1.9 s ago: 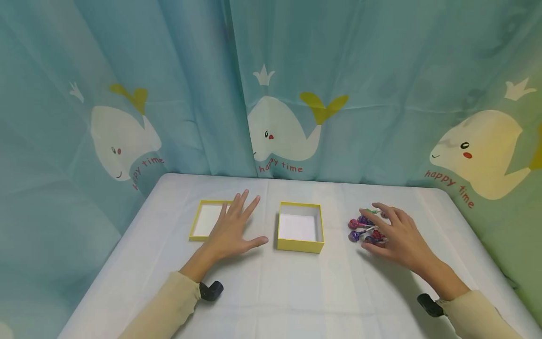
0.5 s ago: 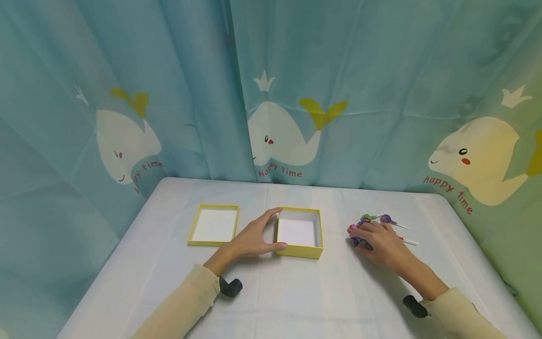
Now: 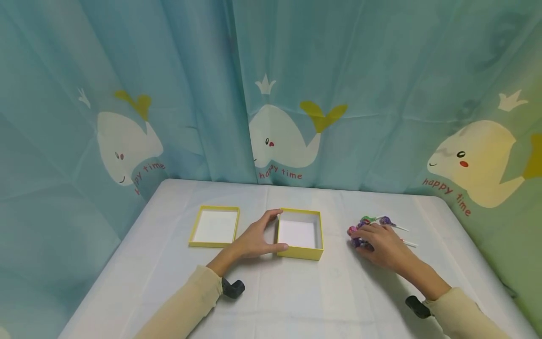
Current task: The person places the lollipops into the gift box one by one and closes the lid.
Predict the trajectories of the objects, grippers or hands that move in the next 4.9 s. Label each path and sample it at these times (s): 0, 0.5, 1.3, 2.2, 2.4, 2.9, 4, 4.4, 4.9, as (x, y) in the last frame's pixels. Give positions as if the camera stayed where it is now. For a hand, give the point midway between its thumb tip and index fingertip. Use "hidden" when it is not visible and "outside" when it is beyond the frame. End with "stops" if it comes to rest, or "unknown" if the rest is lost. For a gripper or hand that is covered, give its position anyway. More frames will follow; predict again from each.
dark purple lollipop: (356, 242) (353, 233) (322, 219) (290, 226) (288, 230) (286, 237) (286, 240) stops
right hand: (355, 245) (354, 236) (321, 222) (289, 230) (287, 234) (285, 243) (285, 245) (286, 245) (293, 235)

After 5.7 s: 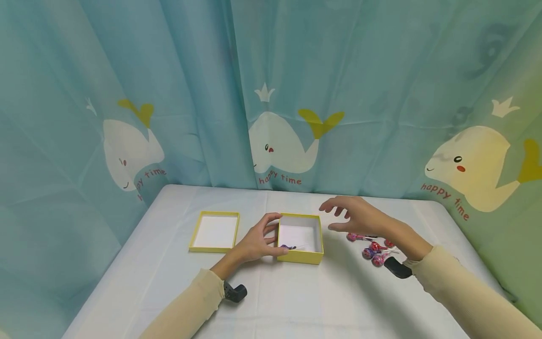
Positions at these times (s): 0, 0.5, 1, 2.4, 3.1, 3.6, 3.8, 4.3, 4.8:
magenta and purple lollipop: (368, 253) (368, 253) (368, 253) (366, 251) (366, 241) (355, 229) (349, 224) (327, 217) (302, 219)
right hand: (325, 221) (351, 227) (363, 239) (366, 256) (366, 244) (354, 232) (347, 228) (325, 220) (300, 223)

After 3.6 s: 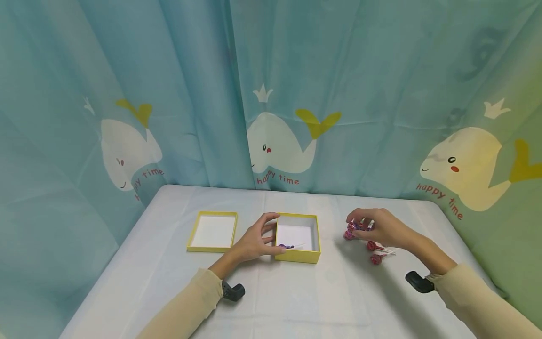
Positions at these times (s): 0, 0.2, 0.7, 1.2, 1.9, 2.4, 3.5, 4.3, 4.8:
magenta and purple lollipop: (351, 228) (346, 223) (325, 216) (300, 219) (287, 229) (284, 235) (283, 240) stops
right hand: (351, 231) (344, 227) (323, 220) (298, 222) (285, 233) (283, 238) (283, 243) (283, 242) (287, 233)

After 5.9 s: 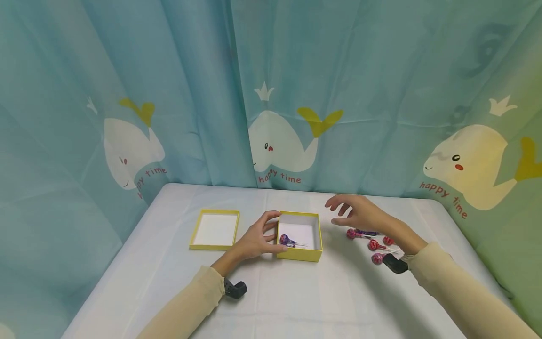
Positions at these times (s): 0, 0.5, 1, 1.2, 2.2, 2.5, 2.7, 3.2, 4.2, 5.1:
pink lollipop: (351, 234) (351, 234) (351, 234) (351, 234) (350, 234) (351, 232) (352, 229) (347, 219) (325, 209) (297, 213)
right hand: (329, 216) (342, 222) (348, 231) (349, 233) (350, 236) (350, 235) (351, 232) (344, 223) (324, 212) (296, 216)

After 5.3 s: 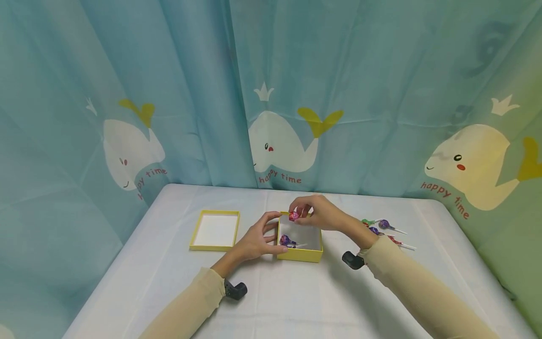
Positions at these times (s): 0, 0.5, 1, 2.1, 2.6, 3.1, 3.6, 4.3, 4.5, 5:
pink lollipop: (294, 216) (288, 226) (287, 229) (285, 234) stops
right hand: (292, 219) (287, 228) (285, 231) (284, 235) (284, 236) (285, 234) (293, 230) (303, 223) (310, 220) (338, 213)

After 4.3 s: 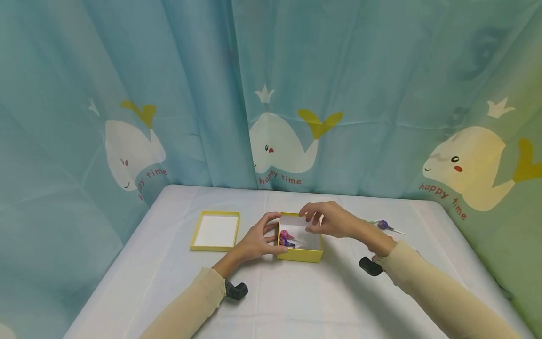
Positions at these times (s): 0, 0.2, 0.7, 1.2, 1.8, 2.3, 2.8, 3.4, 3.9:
right hand: (303, 224) (310, 220) (338, 214) (361, 214) (374, 219) (380, 224) (382, 228) stops

